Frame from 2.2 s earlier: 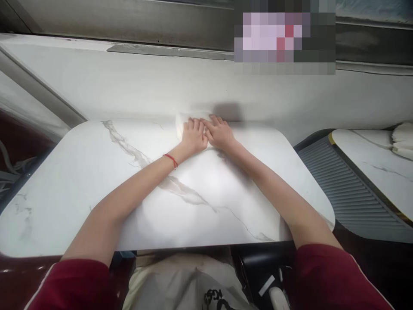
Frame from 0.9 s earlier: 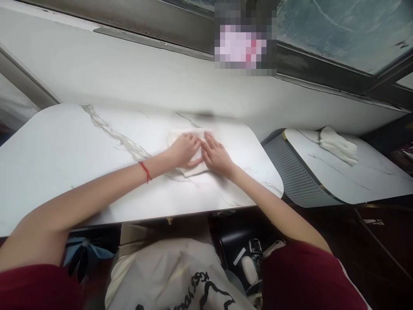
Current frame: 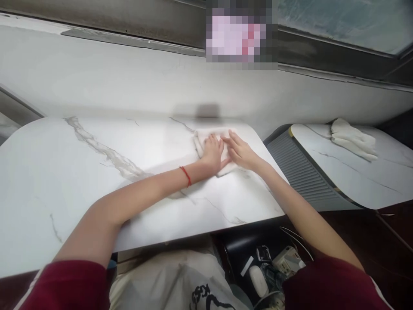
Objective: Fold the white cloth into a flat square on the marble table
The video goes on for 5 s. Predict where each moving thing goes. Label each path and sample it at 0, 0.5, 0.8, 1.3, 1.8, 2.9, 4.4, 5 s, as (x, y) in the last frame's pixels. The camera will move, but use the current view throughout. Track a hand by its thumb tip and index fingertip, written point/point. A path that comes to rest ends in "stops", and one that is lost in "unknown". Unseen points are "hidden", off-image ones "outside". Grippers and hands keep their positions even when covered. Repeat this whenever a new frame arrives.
folded white cloth: (219, 152) (233, 133) (249, 148) (246, 191) (218, 160) (206, 130) (174, 151) (170, 132)
left hand: (229, 160)/(220, 140) (240, 141)/(234, 126) (255, 157)/(250, 140) (258, 207)/(250, 178) (225, 171)/(221, 151) (211, 133)/(207, 122) (177, 157)/(174, 137) (171, 135)/(167, 119)
right hand: (228, 147)/(221, 138) (242, 134)/(236, 125) (259, 151)/(251, 139) (263, 193)/(254, 172) (232, 161)/(223, 147) (214, 127)/(208, 117) (181, 150)/(177, 133) (176, 129)/(171, 116)

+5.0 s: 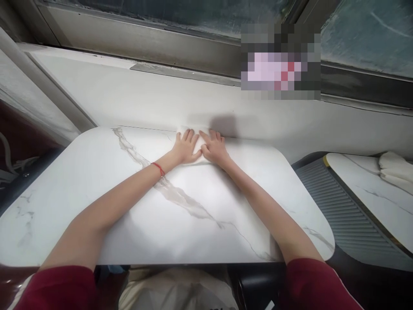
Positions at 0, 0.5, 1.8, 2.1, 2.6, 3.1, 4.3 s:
folded white cloth: (198, 146) (198, 145) (145, 181) (150, 147) (129, 142) (89, 193) (146, 146)
left hand: (200, 150)/(197, 135) (200, 151)/(197, 136) (144, 181)/(144, 164) (148, 152)/(149, 142) (124, 144)/(128, 137) (108, 163)/(81, 167) (143, 155)/(146, 143)
right hand: (204, 145)/(201, 132) (204, 145)/(200, 133) (151, 192)/(147, 172) (154, 156)/(152, 142) (132, 148)/(130, 136) (89, 203)/(91, 179) (151, 147)/(150, 136)

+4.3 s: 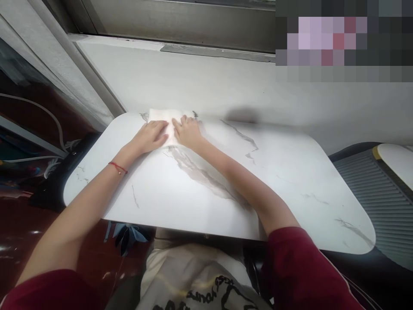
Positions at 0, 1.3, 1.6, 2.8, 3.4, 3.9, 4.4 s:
folded white cloth: (170, 128) (210, 149) (221, 134) (227, 157) (252, 200) (255, 154) (258, 136)
left hand: (169, 136)/(170, 126) (210, 154)/(207, 141) (222, 136)/(220, 126) (236, 157)/(233, 147) (259, 202)/(266, 186) (263, 155)/(262, 141) (264, 136)/(262, 124)
right hand: (176, 129)/(174, 119) (215, 149)/(215, 139) (226, 133)/(225, 123) (239, 155)/(234, 143) (268, 203)/(264, 183) (267, 152)/(261, 137) (268, 134)/(263, 123)

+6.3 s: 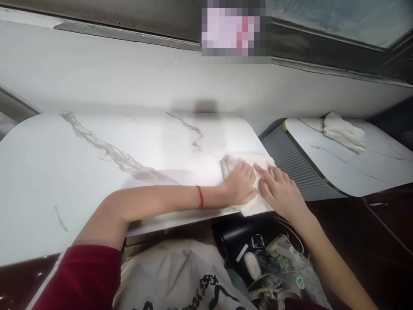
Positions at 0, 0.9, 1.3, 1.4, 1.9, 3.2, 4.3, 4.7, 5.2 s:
folded white cloth: (250, 182) (217, 126) (216, 125) (216, 125) (214, 128) (200, 180) (189, 125) stops
left hand: (256, 188)/(250, 171) (222, 127)/(219, 117) (221, 126)/(217, 116) (221, 126)/(217, 116) (220, 130)/(217, 121) (210, 181)/(206, 162) (192, 124)/(194, 116) (192, 124)/(192, 116) (190, 128)/(191, 118)
right hand: (259, 180)/(251, 162) (224, 122)/(221, 111) (223, 120)/(220, 112) (223, 120)/(220, 112) (221, 125)/(218, 116) (207, 179)/(208, 156) (194, 121)/(193, 111) (194, 121)/(193, 112) (194, 127)/(193, 117)

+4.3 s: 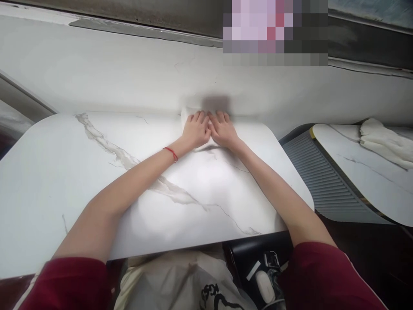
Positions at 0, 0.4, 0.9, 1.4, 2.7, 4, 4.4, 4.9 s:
folded white cloth: (203, 128) (203, 128) (203, 132) (200, 170) (159, 142) (157, 129) (159, 128) (149, 144)
left hand: (207, 128)/(209, 118) (206, 127)/(207, 118) (205, 132)/(205, 120) (201, 171)/(202, 153) (160, 143)/(161, 131) (155, 127)/(157, 118) (155, 127)/(158, 119) (146, 147)/(149, 135)
right hand: (209, 124)/(208, 113) (209, 124)/(208, 114) (209, 131)/(208, 119) (204, 170)/(204, 151) (163, 143)/(164, 127) (161, 128)/(160, 116) (162, 127)/(161, 116) (150, 147)/(155, 132)

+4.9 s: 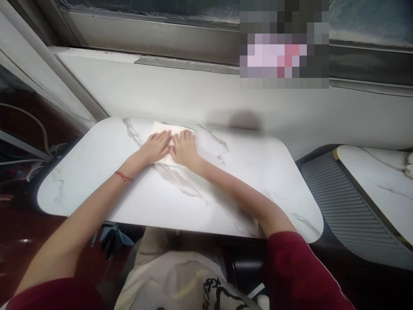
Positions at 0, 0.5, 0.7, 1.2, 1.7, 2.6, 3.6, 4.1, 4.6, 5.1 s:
folded white cloth: (171, 145) (124, 193) (105, 189) (118, 140) (142, 130) (154, 194) (197, 143) (206, 138) (207, 139) (213, 166)
left hand: (168, 146)/(172, 138) (117, 194)/(129, 176) (99, 189)/(110, 172) (116, 139)/(122, 130) (138, 132)/(144, 124) (164, 177)/(152, 172) (194, 144)/(199, 135) (203, 137)/(203, 125) (201, 140)/(202, 128) (207, 166)/(207, 151)
right hand: (171, 147)/(177, 136) (120, 212)/(128, 181) (102, 208)/(104, 184) (121, 149)/(120, 141) (148, 137)/(144, 132) (160, 200)/(156, 190) (200, 144)/(202, 133) (212, 137)/(211, 128) (213, 139)/(212, 131) (220, 165)/(218, 154)

